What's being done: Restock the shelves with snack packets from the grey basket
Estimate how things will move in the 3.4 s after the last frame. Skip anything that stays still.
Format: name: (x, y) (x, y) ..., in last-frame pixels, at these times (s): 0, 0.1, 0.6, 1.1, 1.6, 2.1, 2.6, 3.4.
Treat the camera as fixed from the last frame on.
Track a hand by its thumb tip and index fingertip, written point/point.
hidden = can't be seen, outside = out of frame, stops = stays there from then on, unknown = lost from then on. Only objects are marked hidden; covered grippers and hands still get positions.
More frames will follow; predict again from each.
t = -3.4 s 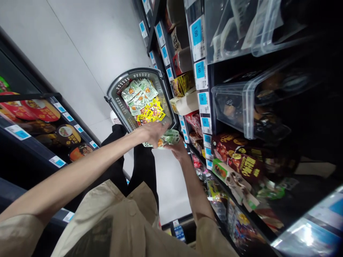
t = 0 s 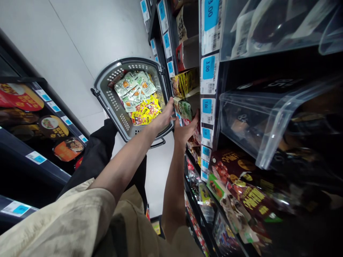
fanned bunch of pale green snack packets: (133, 97) (133, 97) (133, 97) (133, 97) (134, 89) (131, 94) (130, 130) hidden
right hand: (178, 117)/(193, 111) (177, 118)/(193, 112) (156, 137)/(165, 130) (137, 121)/(139, 119) (131, 93)/(134, 95) (132, 98)/(135, 98) (130, 136)/(130, 128) unknown

